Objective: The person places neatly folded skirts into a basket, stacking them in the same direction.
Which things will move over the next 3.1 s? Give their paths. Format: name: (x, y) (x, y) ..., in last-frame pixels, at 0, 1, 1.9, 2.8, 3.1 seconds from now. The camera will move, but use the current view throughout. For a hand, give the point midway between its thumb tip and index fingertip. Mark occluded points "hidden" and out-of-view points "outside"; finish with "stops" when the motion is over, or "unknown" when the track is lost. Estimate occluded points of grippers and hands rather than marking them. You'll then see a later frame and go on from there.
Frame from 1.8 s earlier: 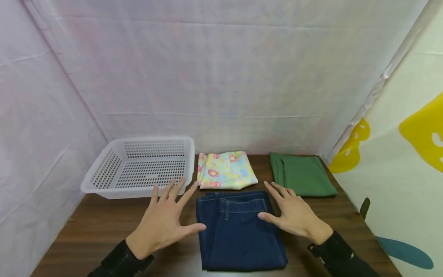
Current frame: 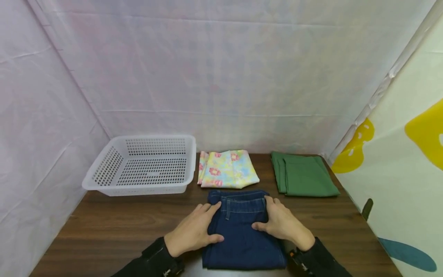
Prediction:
folded dark blue denim skirt: (241, 230) (240, 231) (235, 216) (220, 181) (207, 170)
left hand: (222, 221) (222, 214) (218, 197) (202, 171) (190, 159)
right hand: (255, 210) (255, 207) (254, 190) (244, 170) (229, 161)

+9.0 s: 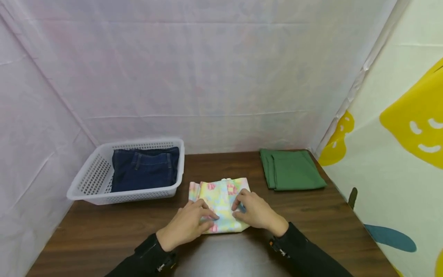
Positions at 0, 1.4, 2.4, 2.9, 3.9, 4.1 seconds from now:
folded pastel floral skirt: (221, 206) (221, 208) (222, 209) (221, 201) (203, 173) (194, 168)
left hand: (214, 222) (203, 208) (208, 207) (208, 199) (187, 169) (179, 164)
right hand: (232, 213) (236, 197) (230, 198) (231, 196) (218, 168) (209, 164)

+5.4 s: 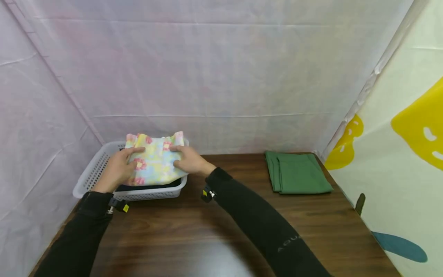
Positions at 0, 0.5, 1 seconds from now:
right hand: (171, 155) (169, 158) (183, 159)

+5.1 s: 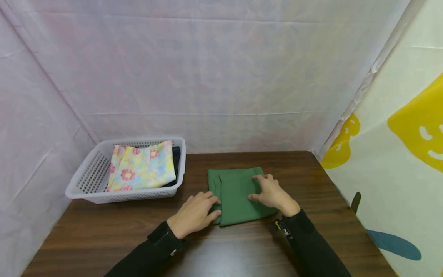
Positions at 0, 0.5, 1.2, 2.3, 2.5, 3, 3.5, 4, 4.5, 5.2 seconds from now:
folded green skirt: (239, 196) (232, 200) (226, 202) (225, 200) (225, 197) (224, 186) (208, 174) (193, 166) (173, 162) (148, 162)
left hand: (219, 209) (210, 201) (211, 202) (212, 202) (211, 199) (208, 186) (191, 172) (175, 164) (156, 161) (132, 162)
right hand: (248, 186) (246, 191) (239, 192) (235, 196) (235, 192) (235, 180) (221, 165) (206, 157) (187, 154) (164, 158)

